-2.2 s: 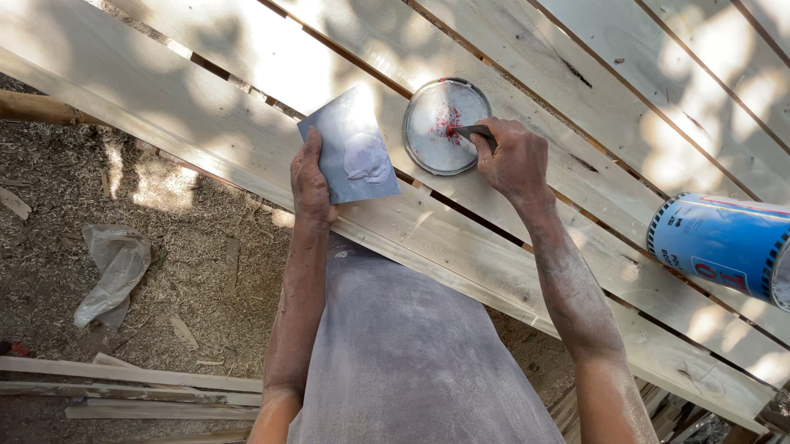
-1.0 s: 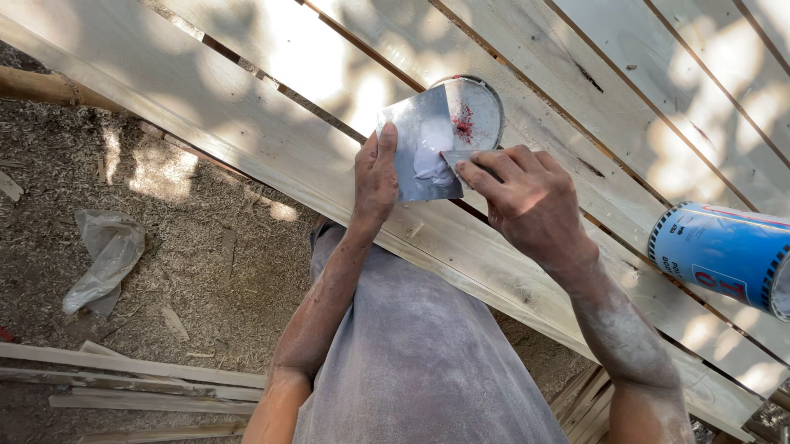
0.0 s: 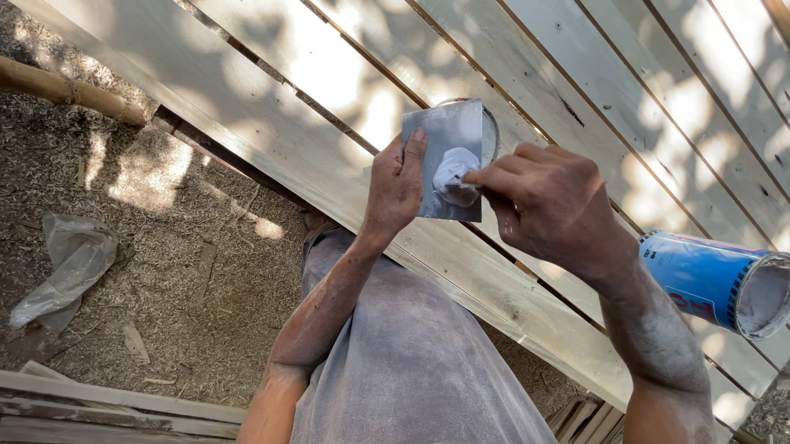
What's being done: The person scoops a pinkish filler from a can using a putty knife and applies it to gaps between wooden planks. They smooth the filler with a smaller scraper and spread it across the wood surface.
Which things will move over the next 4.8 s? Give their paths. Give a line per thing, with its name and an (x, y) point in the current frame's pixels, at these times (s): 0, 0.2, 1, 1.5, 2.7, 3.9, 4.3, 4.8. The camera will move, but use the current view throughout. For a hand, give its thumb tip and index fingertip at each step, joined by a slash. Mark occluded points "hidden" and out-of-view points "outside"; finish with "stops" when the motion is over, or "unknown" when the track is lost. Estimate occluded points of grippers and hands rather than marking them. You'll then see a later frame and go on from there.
large metal scraper plate: (443, 163) (447, 166) (449, 172) (459, 180) (448, 174) (450, 172) (462, 189) (481, 197)
small dark metal scraper: (464, 186) (463, 180) (470, 184) (462, 189) (487, 178) (477, 210) (494, 214) (515, 220)
left hand: (417, 135)/(440, 152) (421, 138)/(442, 156) (426, 145)/(448, 160) (435, 143)/(451, 162) (425, 146)/(444, 165) (440, 143)/(445, 160) (446, 167)/(459, 172) (465, 165)/(478, 176)
right hand: (491, 190)/(466, 181) (487, 183)/(472, 172) (485, 191)/(463, 181) (479, 192)/(468, 179) (499, 187)/(482, 179) (491, 241)/(488, 221) (504, 232)/(509, 210) (536, 231)/(524, 217)

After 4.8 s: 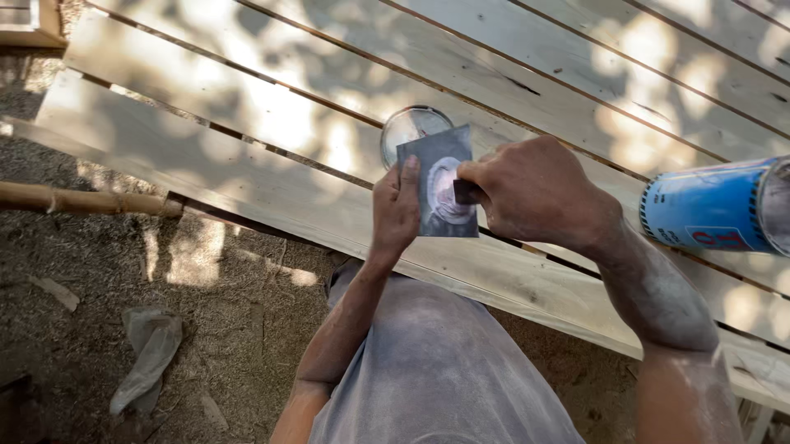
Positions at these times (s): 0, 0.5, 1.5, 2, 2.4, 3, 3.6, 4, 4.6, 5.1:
large metal scraper plate: (438, 183) (432, 173) (429, 193) (433, 168) (446, 178) (476, 166) (510, 188) (512, 201) (524, 209) (519, 215)
small dark metal scraper: (467, 191) (454, 181) (446, 170) (464, 144) (499, 141) (528, 154) (556, 165) (603, 193) (641, 207) (591, 207)
left hand: (410, 159)/(432, 167) (402, 149)/(426, 161) (401, 164)/(423, 176) (404, 144)/(429, 159) (412, 152)/(429, 162) (446, 149)/(465, 157) (484, 162)/(502, 174) (486, 166)/(506, 172) (507, 167)/(523, 178) (515, 161)/(526, 176)
right hand: (488, 195)/(475, 187) (462, 185)/(453, 181) (452, 171)/(453, 163) (474, 155)/(462, 141) (523, 150)/(505, 141) (545, 178)/(517, 170) (567, 175)/(560, 168) (615, 210)/(602, 197) (612, 238)/(616, 222) (608, 189)/(593, 192)

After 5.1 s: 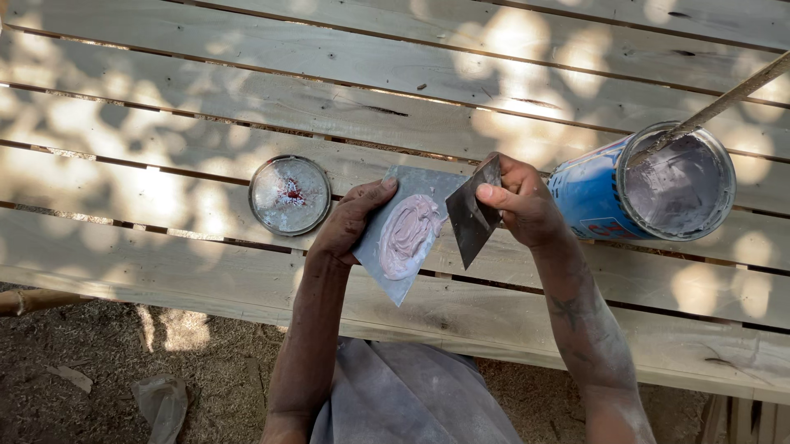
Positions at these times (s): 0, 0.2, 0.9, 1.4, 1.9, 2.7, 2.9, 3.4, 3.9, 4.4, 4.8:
large metal scraper plate: (405, 232) (393, 218) (394, 203) (389, 201) (389, 184) (400, 175) (398, 176) (397, 183) (393, 182) (396, 183) (390, 164)
small dark metal scraper: (475, 210) (485, 220) (435, 208) (418, 217) (467, 223) (437, 207) (445, 203) (489, 198) (425, 212) (473, 201) (418, 176)
left hand: (384, 179)/(406, 190) (373, 174)/(392, 186) (401, 166)/(393, 177) (403, 175)/(390, 186) (387, 152)/(383, 169) (366, 164)/(391, 162) (365, 163)/(388, 162) (374, 148)/(390, 162) (398, 159)/(392, 176) (382, 159)/(389, 167) (358, 156)/(379, 155)
right hand: (482, 189)/(478, 193) (486, 206)/(490, 202) (435, 189)/(439, 188) (423, 197)/(423, 193) (476, 200)/(471, 194) (429, 227)/(420, 211) (436, 224)/(431, 205) (487, 186)/(488, 182) (430, 189)/(428, 182) (487, 182)/(480, 170) (436, 192)/(432, 181)

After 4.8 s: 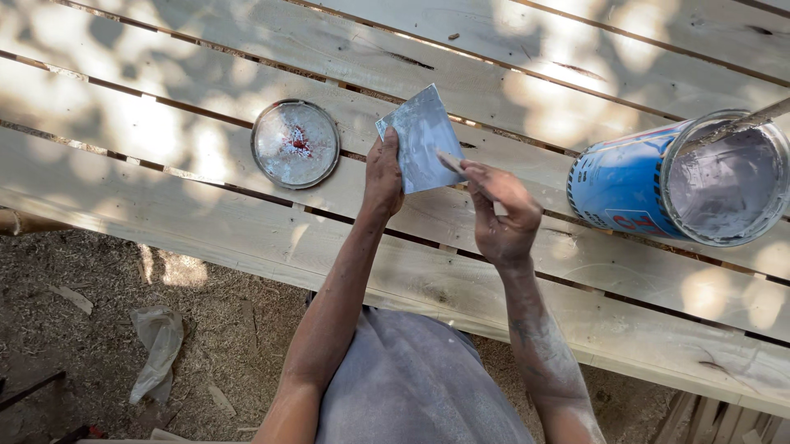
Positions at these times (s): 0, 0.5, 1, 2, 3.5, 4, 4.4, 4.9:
large metal scraper plate: (421, 141) (421, 133) (416, 123) (366, 92) (376, 142) (392, 142) (344, 113) (332, 135)
small dark metal scraper: (454, 166) (454, 180) (511, 172) (457, 140) (454, 176) (438, 168) (446, 144) (449, 152)
left hand: (387, 129)/(410, 129) (387, 125)/(413, 124) (373, 101)/(400, 102) (327, 89)/(351, 85) (337, 135)/(358, 127) (362, 143)/(384, 139) (303, 123)/(322, 111) (292, 145)/(310, 132)
right hand: (471, 186)/(469, 175) (459, 201)/(435, 190) (517, 182)/(530, 160) (472, 144)/(460, 135) (453, 177)/(437, 166) (444, 189)/(417, 177) (461, 156)/(445, 147) (447, 170)/(431, 154)

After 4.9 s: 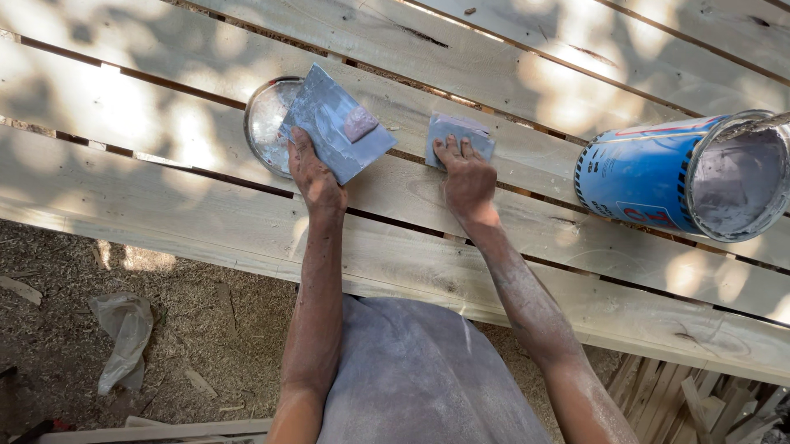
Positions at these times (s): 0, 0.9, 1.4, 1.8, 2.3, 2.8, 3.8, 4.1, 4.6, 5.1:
large metal scraper plate: (336, 125) (368, 131) (370, 143) (363, 140) (368, 143) (369, 145) (281, 1) (273, 33) (285, 40) (329, 44)
small dark metal scraper: (458, 143) (485, 169) (478, 144) (460, 169) (501, 154) (496, 192) (426, 52) (434, 63) (431, 64) (406, 43)
left hand: (294, 137)/(308, 119) (322, 135)/(337, 119) (325, 143)/(344, 126) (322, 142)/(339, 127) (327, 148)/(340, 130) (333, 137)/(353, 126) (233, 11)/outside (226, 28)/(246, 15) (241, 38)/(266, 25) (291, 41)/(314, 37)
right hand: (455, 162)/(439, 145) (476, 190)/(466, 166) (468, 147)/(463, 140) (470, 179)/(457, 165) (496, 163)/(485, 149) (504, 189)/(493, 177) (445, 68)/(424, 46) (431, 75)/(417, 51) (429, 80)/(419, 61) (413, 58)/(398, 40)

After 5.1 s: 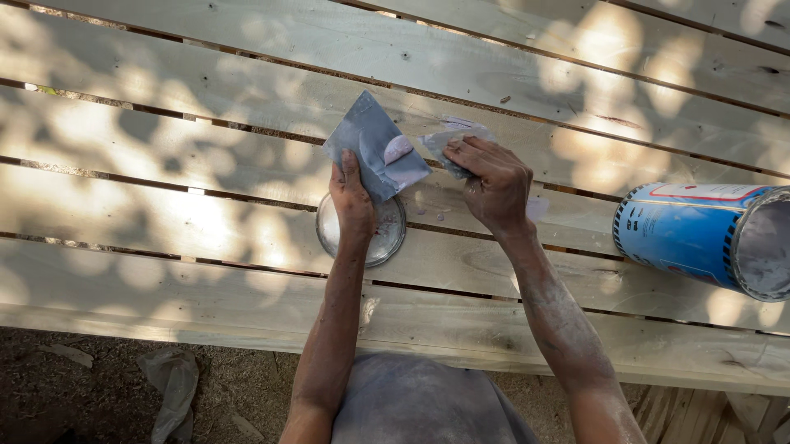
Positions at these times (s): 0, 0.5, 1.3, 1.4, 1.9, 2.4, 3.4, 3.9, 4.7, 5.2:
large metal scraper plate: (377, 147) (349, 112) (346, 137) (346, 139) (339, 143) (331, 151) (338, 203) (350, 215) (392, 243) (428, 271)
small dark metal scraper: (454, 149) (446, 159) (481, 152) (488, 130) (445, 132) (501, 118) (487, 235) (478, 245) (461, 266) (469, 300)
left hand: (344, 153)/(360, 139) (315, 126)/(329, 108) (309, 143)/(324, 126) (311, 146)/(323, 128) (302, 149)/(317, 129) (292, 159)/(307, 136) (297, 212)/(313, 187) (312, 222)/(330, 195) (362, 226)/(386, 216) (403, 252)/(425, 239)
right hand: (461, 161)/(448, 149) (464, 169)/(441, 159) (488, 164)/(474, 145) (496, 150)/(486, 125) (430, 151)/(431, 123) (500, 139)/(507, 117) (489, 230)/(493, 220) (478, 241)/(481, 231) (474, 260)/(463, 243) (481, 289)/(466, 269)

